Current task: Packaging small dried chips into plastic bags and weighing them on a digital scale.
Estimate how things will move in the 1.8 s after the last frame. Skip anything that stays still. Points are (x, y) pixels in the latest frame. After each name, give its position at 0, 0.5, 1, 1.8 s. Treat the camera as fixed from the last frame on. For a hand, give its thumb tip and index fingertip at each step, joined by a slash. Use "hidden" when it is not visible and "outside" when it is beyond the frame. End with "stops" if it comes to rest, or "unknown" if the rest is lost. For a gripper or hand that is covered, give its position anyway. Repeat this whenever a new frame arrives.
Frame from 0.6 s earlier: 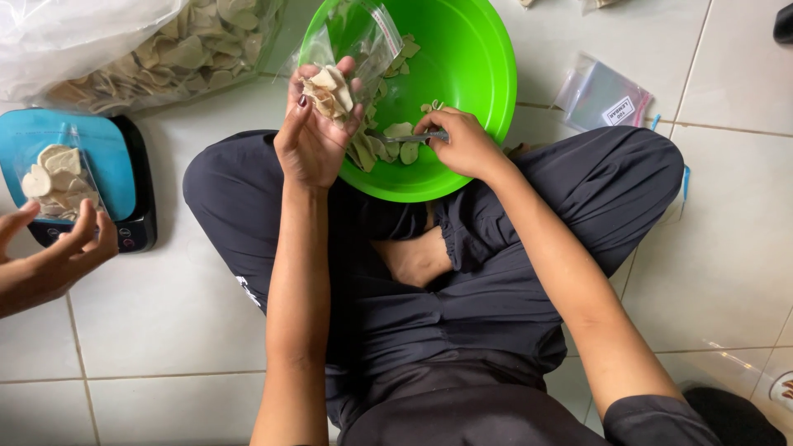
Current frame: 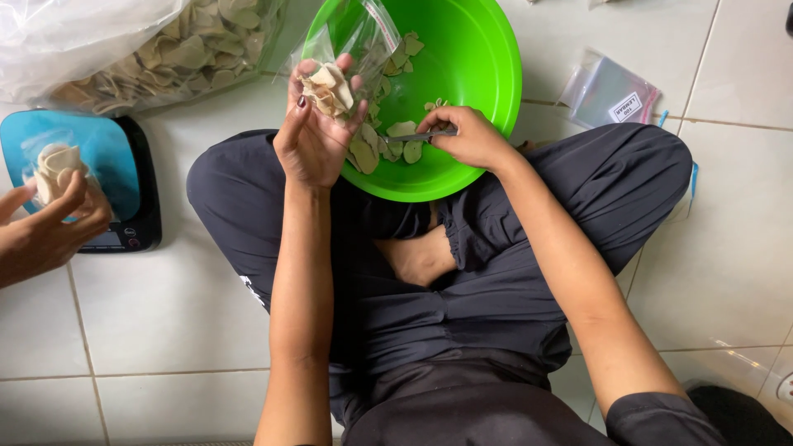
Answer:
small clear zip bag of chips: (344, 62) (342, 63) (347, 68) (376, 80)
metal spoon: (409, 138) (429, 129) (497, 109) (445, 68)
spoonful of dried chips: (365, 147) (382, 126) (442, 96) (386, 81)
left hand: (309, 106)/(309, 65) (307, 107)/(306, 65) (311, 106)/(303, 60) (339, 114)/(333, 58)
right hand: (436, 143)/(422, 134) (455, 135)/(444, 125) (532, 123)/(525, 107) (505, 95)/(490, 81)

